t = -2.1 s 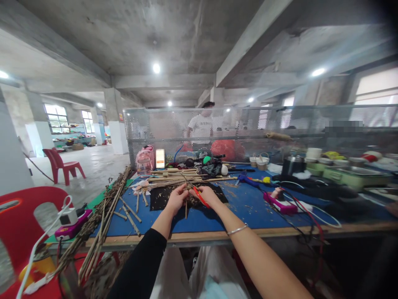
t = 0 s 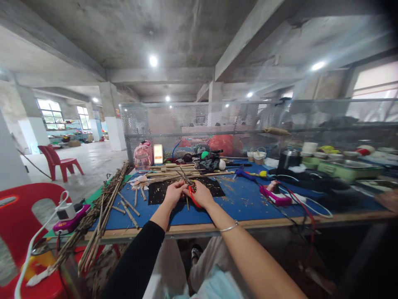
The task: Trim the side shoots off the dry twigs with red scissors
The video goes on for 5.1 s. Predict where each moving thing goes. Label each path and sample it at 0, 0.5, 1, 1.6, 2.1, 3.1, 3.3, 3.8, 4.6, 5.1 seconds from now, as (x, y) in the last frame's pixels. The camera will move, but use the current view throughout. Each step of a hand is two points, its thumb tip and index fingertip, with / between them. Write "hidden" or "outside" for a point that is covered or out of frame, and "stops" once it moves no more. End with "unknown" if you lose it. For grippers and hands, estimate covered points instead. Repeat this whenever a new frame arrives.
dry twig: (187, 199) (186, 198) (185, 198) (186, 196) (186, 197) (186, 191) stops

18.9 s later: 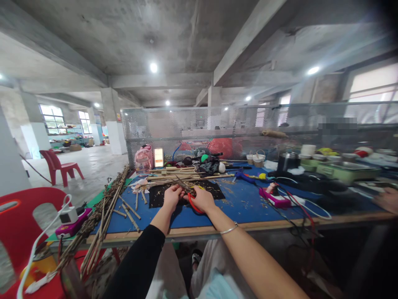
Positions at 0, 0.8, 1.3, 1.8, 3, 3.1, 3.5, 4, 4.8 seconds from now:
red-handled scissors: (190, 194) (189, 194) (190, 194) (189, 195) (190, 195) (190, 195) (189, 194) (189, 195) (199, 187)
right hand: (186, 196)/(193, 193) (185, 197)/(193, 192) (185, 196)/(193, 191) (186, 196)/(194, 194) (185, 196)/(192, 194) (185, 196)/(191, 194) (185, 197)/(191, 192) (186, 196)/(193, 195) (194, 184)/(197, 190)

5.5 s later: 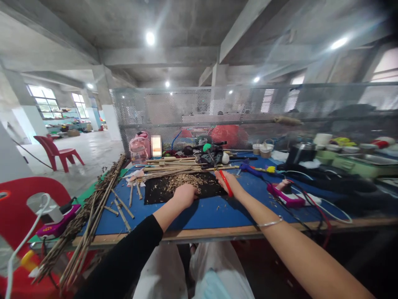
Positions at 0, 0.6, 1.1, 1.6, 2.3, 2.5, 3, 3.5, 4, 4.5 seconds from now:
red-handled scissors: (223, 179) (208, 173) (200, 183) (198, 188) (198, 188) (201, 185) (207, 177) (211, 177) stops
left hand: (195, 198)/(198, 198) (196, 195)/(197, 200) (184, 171)/(183, 174) (187, 173)/(186, 177) (185, 178)/(183, 183) (182, 177)/(183, 180) (168, 170)/(169, 171) (170, 165)/(170, 164) (171, 167)/(171, 166) (172, 171)/(174, 170)
right hand: (215, 173)/(218, 180) (201, 169)/(207, 175) (196, 185)/(198, 179) (194, 190)/(198, 184) (194, 189)/(201, 188) (196, 188)/(201, 182) (203, 174)/(205, 176) (206, 174)/(208, 176) stops

